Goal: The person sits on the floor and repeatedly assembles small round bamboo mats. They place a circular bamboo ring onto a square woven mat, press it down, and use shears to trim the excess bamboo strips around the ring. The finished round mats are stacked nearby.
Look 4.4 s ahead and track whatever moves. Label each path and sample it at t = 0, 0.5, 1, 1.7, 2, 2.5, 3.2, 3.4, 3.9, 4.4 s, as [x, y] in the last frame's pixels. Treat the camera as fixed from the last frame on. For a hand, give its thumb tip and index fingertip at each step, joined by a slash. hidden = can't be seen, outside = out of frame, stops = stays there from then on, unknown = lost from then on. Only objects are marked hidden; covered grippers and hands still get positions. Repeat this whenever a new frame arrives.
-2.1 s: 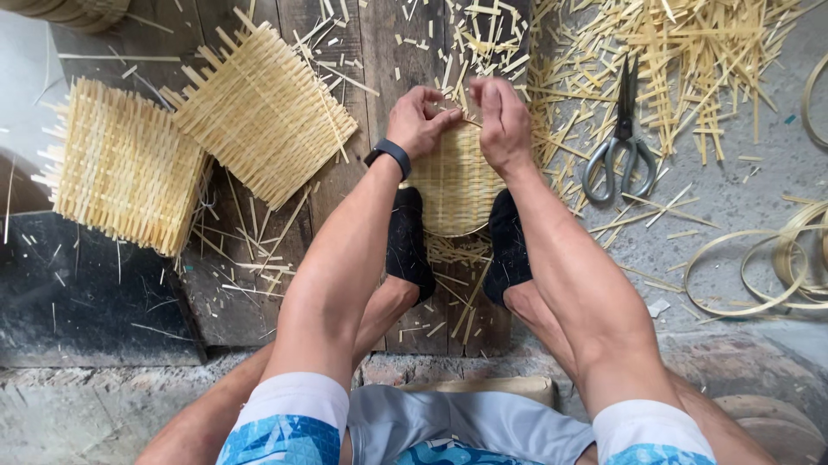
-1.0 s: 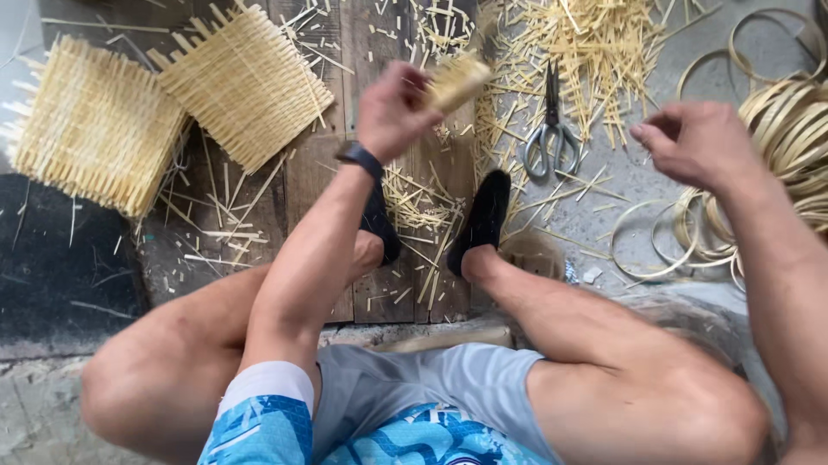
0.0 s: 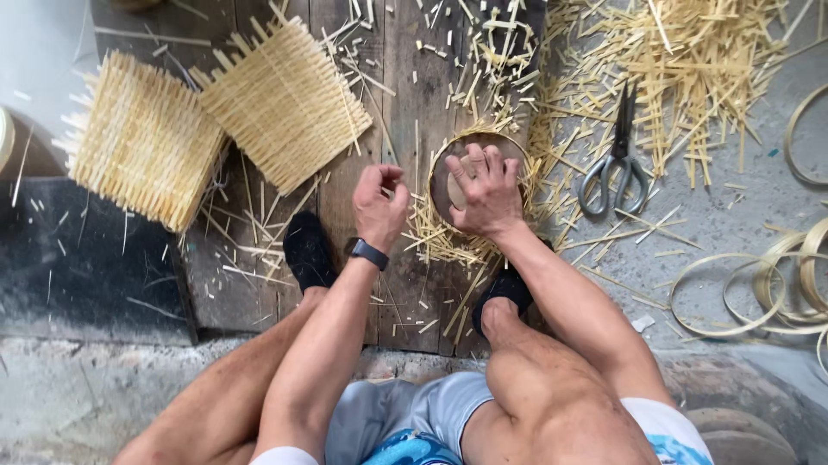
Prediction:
dark wooden disc with round knob: [476, 181] [470, 183] [461, 186] [459, 189] [460, 185] [464, 187] stops
large metal shears: [618, 155] [605, 159] [588, 190] [530, 198] [540, 194] [544, 185] [528, 174] [545, 180] stops
left hand: [399, 179]/[395, 169] [487, 217]/[475, 157] [475, 222]/[480, 165] [484, 222]/[457, 159] [471, 225]/[469, 159] [454, 224]/[488, 170] [479, 228]/[470, 166] [467, 232]/[477, 172] [481, 213]/[446, 159] [468, 225]/[474, 166]
right hand: [454, 206]/[450, 156] [595, 200]/[630, 184] [557, 227]/[568, 222] [528, 216]/[563, 206] [562, 203]/[573, 208] [549, 201]/[579, 196] [540, 190]/[564, 187] [559, 192]/[582, 190] [547, 201]/[578, 187] [549, 192]/[574, 181]

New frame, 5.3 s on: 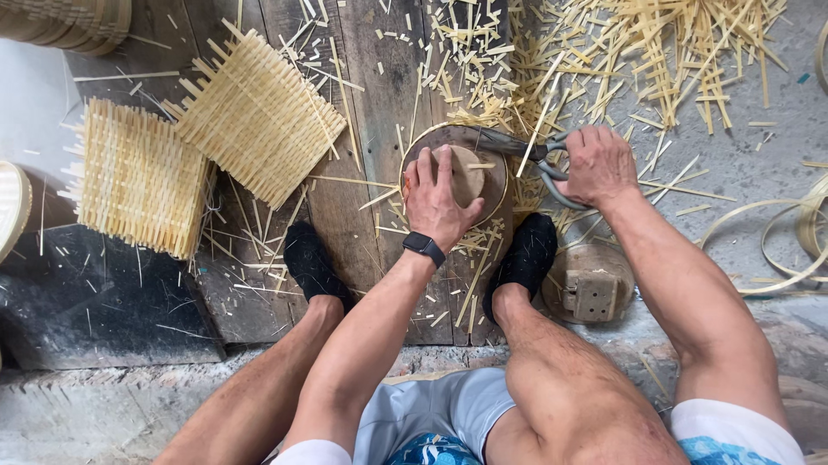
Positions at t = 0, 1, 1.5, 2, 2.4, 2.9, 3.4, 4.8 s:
woven bamboo mat: [455, 123] hidden hidden hidden hidden hidden hidden [443, 159]
thin bamboo ring: hidden hidden hidden [467, 190] [471, 193] [475, 198] [467, 182] [443, 159]
dark wooden disc with round knob: [454, 176] [459, 184] [464, 182] [468, 189] [471, 193] [475, 198] [466, 183] [558, 202]
large metal shears: [537, 152] [545, 149] [609, 119] stops
left hand: [478, 204]/[445, 145] [453, 218]/[478, 162] [478, 216]/[460, 156] [453, 141]/[449, 134] [451, 141]/[448, 136] [427, 201]/[423, 204] [446, 228]/[450, 234] [390, 164]/[396, 175]
right hand: [549, 177]/[580, 151] [558, 166]/[586, 157] [587, 153]/[641, 143] [511, 169]/[515, 162] [513, 172]/[517, 167] [520, 210]/[521, 208] [505, 211]/[506, 215] [609, 207]/[576, 175]

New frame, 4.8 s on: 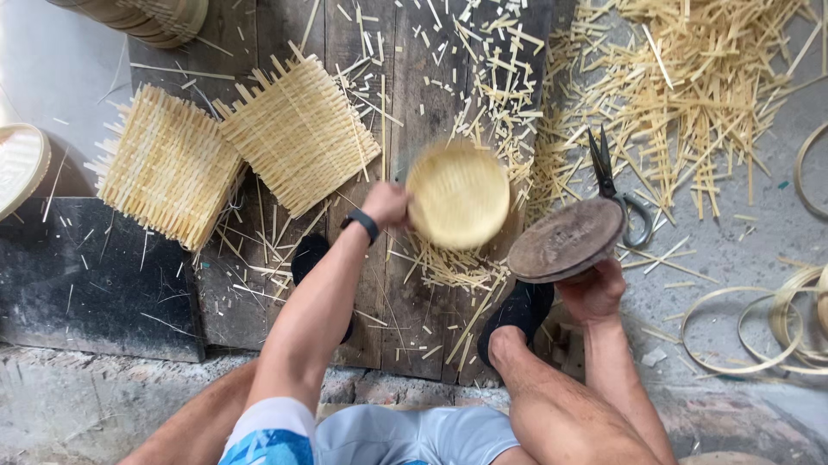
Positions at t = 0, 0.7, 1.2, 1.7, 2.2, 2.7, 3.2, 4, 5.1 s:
dark wooden disc with round knob: [565, 240] [459, 219] [450, 217] [452, 223] hidden hidden hidden hidden hidden
woven bamboo mat: [299, 134] [299, 134] [301, 123] [406, 111] [459, 204] [467, 195] [464, 207] stops
thin bamboo ring: hidden hidden hidden hidden hidden hidden [733, 309] [536, 320] [492, 275]
left hand: [410, 192]/[412, 204] [428, 198]/[424, 188] [320, 177]/[315, 176] [379, 193]/[395, 187] [412, 211]/[395, 194] [414, 205]/[402, 189] [357, 182]/[325, 162] [457, 262]/[489, 258] [391, 210]/[409, 229]
right hand: [605, 257]/[578, 227] [508, 226]/[493, 218] [505, 234]/[495, 229] [550, 219]/[525, 215] [501, 224]/[510, 224] [531, 220]/[538, 217] [671, 314]/[677, 313] [558, 282]/[584, 252] [604, 215]/[566, 240]

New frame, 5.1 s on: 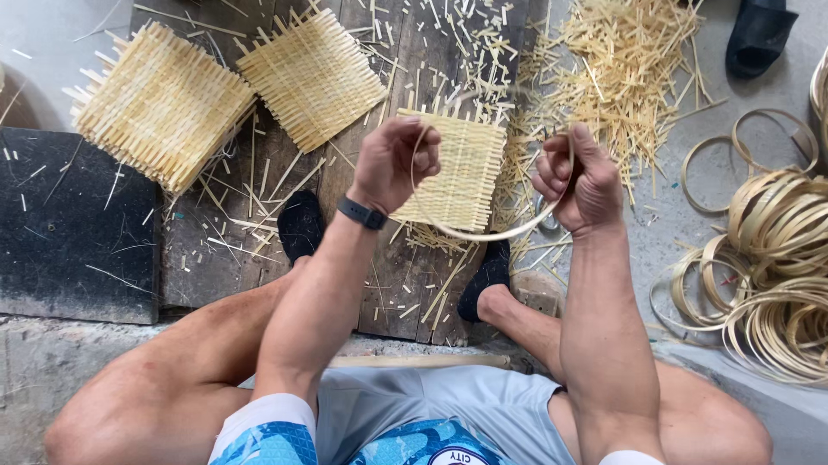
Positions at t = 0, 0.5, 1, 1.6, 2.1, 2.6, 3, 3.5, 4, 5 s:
woven bamboo mat: [450, 172] [450, 172] [450, 172] [450, 172] [450, 172] [450, 172] [445, 152] [444, 152] [437, 170] [435, 180]
thin bamboo ring: [492, 178] [468, 193] [443, 165] [438, 163] [436, 163] [436, 163] [433, 171] [436, 169] [435, 178] [432, 184]
left hand: [415, 114]/[426, 135] [428, 123]/[424, 143] [399, 151]/[394, 140] [392, 151]/[390, 146] [391, 155]/[386, 151] [390, 154]/[385, 150] [418, 134]/[414, 124] [436, 126]/[431, 127] [439, 132]/[435, 134] [399, 154]/[395, 165]
right hand: [579, 126]/[549, 150] [537, 141]/[528, 176] [490, 164]/[494, 162] [482, 167]/[486, 163] [481, 166]/[484, 162] [478, 170]/[482, 165] [416, 210]/[432, 152] [408, 207]/[412, 166] [453, 127]/[446, 135] [426, 122]/[438, 134]

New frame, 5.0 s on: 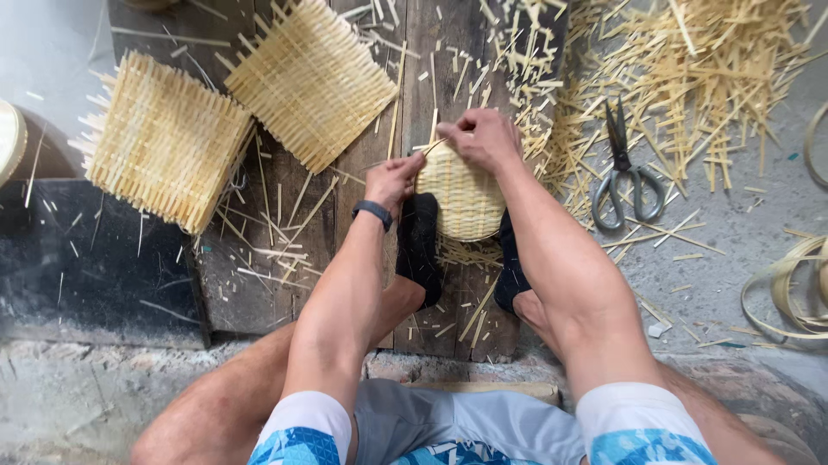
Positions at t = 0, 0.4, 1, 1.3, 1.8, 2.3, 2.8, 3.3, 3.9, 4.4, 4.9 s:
dark wooden disc with round knob: hidden hidden [483, 198] [492, 192] [513, 182] [499, 180] [499, 171] [493, 174] [492, 182] [495, 188] [489, 191]
large metal shears: [622, 165] [622, 165] [622, 165] [622, 165] [622, 165] [622, 165] [622, 165] [600, 189] [555, 186] [563, 186] [557, 182]
woven bamboo mat: [461, 189] [463, 169] [487, 149] [498, 140] [540, 137] [534, 140] [530, 129] [509, 125] [500, 132] [504, 141] [497, 140]
thin bamboo ring: [459, 189] [464, 172] hidden hidden hidden hidden hidden hidden hidden hidden hidden
small round wooden mold with block handle: [589, 299] [589, 299] [589, 299] [589, 299] [589, 299] [587, 292] [561, 246] stops
left hand: [418, 157]/[417, 167] [432, 162]/[428, 148] [448, 254]/[456, 245] [437, 196]/[437, 194] [478, 197]/[476, 167] [497, 210]/[485, 149] [504, 209]/[484, 145] [500, 213]/[488, 149] [502, 223]/[498, 157] [490, 232]/[509, 170] [474, 240]/[503, 168]
right hand: [443, 123]/[459, 132] [706, 212]/[727, 198] [489, 233]/[508, 183] [471, 220]/[471, 169] [579, 199]/[597, 175] [562, 304]/[606, 287] [587, 234]/[588, 227] [597, 231]/[609, 210] [565, 206]/[584, 202] [578, 196]/[597, 198] [576, 191]/[591, 194]

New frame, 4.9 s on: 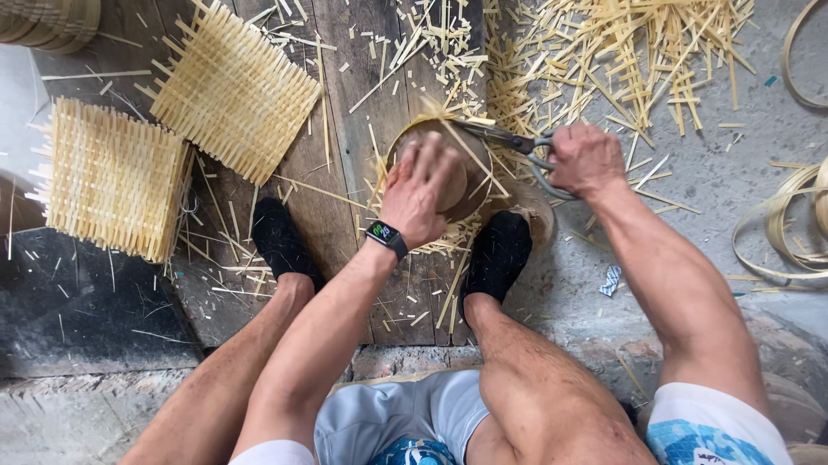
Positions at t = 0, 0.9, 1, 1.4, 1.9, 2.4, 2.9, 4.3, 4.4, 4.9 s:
large metal shears: [525, 145] [512, 148] [523, 149] [512, 141] [506, 142] [507, 146] [519, 146] [569, 106] [600, 107] [590, 113]
woven bamboo mat: [437, 116] [423, 127] [423, 128] [421, 126] [415, 130] [431, 124] [447, 120] hidden hidden hidden
left hand: [437, 222]/[449, 145] [442, 208]/[458, 148] [432, 202]/[463, 151] [450, 213]/[445, 147] [452, 207]/[422, 142] [451, 214]/[439, 143] [453, 208]/[445, 142] [436, 222]/[462, 161] [456, 212]/[438, 150] [426, 135]/[422, 126]
right hand: [551, 150]/[569, 151] [545, 148]/[559, 150] [554, 149]/[568, 154] [545, 143]/[557, 147] [527, 153]/[554, 148] [535, 149]/[554, 149] [540, 150]/[564, 147] [578, 135]/[604, 131] [592, 141]/[625, 126] [482, 164]/[490, 162]

